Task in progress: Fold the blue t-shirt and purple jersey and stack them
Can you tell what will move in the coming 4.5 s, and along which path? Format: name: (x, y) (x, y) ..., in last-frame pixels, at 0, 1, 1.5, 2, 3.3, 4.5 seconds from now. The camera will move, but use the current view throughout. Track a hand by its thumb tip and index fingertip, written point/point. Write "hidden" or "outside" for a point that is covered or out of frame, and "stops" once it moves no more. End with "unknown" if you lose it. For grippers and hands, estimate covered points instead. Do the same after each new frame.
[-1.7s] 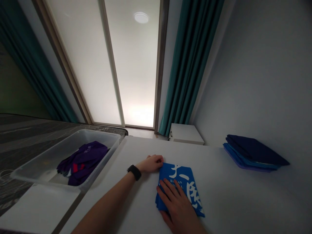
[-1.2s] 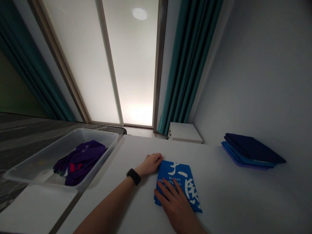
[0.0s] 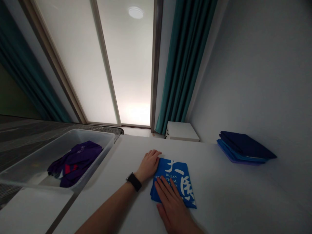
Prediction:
blue marathon t-shirt with white print: (173, 181) (175, 182) (174, 182) (174, 180) (186, 173) (225, 180)
left hand: (159, 158)/(163, 155) (175, 193)/(172, 166) (174, 193)/(173, 166) (177, 156)/(179, 158) (182, 156)/(179, 154) (218, 162)/(213, 160)
right hand: (161, 203)/(155, 184) (185, 166)/(187, 160) (181, 163)/(181, 163) (181, 160)/(181, 158) (197, 160)/(196, 157) (238, 169)/(230, 168)

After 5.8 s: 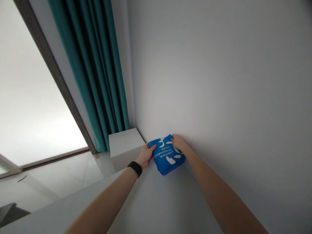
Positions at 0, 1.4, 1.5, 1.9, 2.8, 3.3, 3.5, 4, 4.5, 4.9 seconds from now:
left hand: (158, 143)/(155, 143) (158, 143)/(153, 142) (158, 144)/(153, 143) (158, 144)/(153, 143) (157, 142)/(154, 143) (153, 143)/(153, 145) (152, 143)/(151, 146) (148, 143)/(150, 142) (152, 144)/(152, 146) (151, 143)/(152, 145)
right hand: (168, 140)/(170, 137) (184, 154)/(182, 150) (185, 157)/(186, 151) (186, 154)/(184, 159) (182, 154)/(183, 163) (163, 156)/(162, 150) (155, 163)/(156, 150) (163, 147)/(161, 141) (161, 141)/(160, 141) (160, 140)/(159, 139)

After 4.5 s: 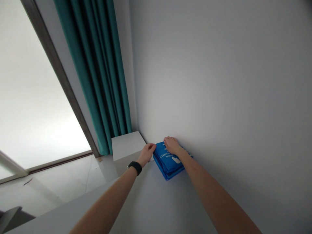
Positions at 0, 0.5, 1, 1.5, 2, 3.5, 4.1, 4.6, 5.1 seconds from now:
left hand: (155, 145)/(156, 148) (155, 144)/(156, 146) (164, 148)/(165, 140) (173, 157)/(168, 146) (174, 156)/(172, 145) (159, 158)/(154, 148) (163, 159)/(158, 149) stops
right hand: (165, 142)/(164, 143) (164, 141)/(163, 141) (168, 150)/(168, 143) (172, 151)/(168, 145) (186, 172)/(186, 160) (188, 178)/(190, 167) (186, 166)/(192, 155) (183, 165)/(190, 155) (187, 168)/(192, 156)

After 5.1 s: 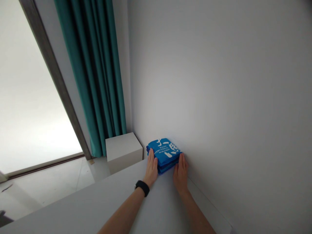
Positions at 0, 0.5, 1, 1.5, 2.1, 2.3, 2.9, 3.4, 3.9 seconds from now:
right hand: (178, 165)/(181, 154) (176, 164)/(180, 153) (176, 169)/(181, 158) (168, 180)/(171, 168) (153, 195)/(154, 182) (146, 201)/(147, 188) (109, 222)/(112, 204) outside outside

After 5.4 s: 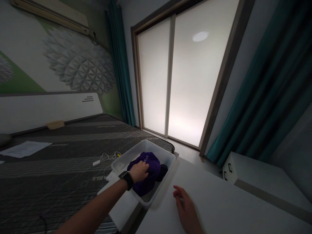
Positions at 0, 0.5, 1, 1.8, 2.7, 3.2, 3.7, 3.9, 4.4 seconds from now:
purple jersey with red and white print: (146, 172) (146, 172) (149, 175) (169, 185) outside outside outside outside outside
left hand: (147, 173)/(148, 171) (147, 166)/(149, 166) (156, 166)/(157, 168) (168, 171)/(174, 172) (251, 233)/outside (228, 206)/(227, 209) (232, 215)/(233, 209) (223, 204)/(223, 202) (205, 190)/(209, 187)
right hand: (177, 195)/(174, 188) (176, 197)/(172, 191) (157, 178)/(157, 162) (190, 173)/(188, 163) outside/(285, 223) outside/(256, 232) outside outside outside

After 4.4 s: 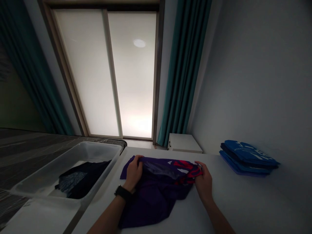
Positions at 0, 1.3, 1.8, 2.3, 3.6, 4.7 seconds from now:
purple jersey with red and white print: (156, 187) (156, 189) (155, 195) (159, 189) (163, 191) (167, 187)
left hand: (141, 162)/(144, 158) (148, 171)/(148, 174) (154, 167)/(155, 171) (157, 165)/(156, 152) (159, 184)/(160, 169) (157, 194)/(157, 173)
right hand: (196, 168)/(194, 162) (192, 163)/(190, 158) (178, 174)/(173, 169) (187, 159)/(184, 151) (183, 195)/(173, 181) (186, 214)/(175, 210)

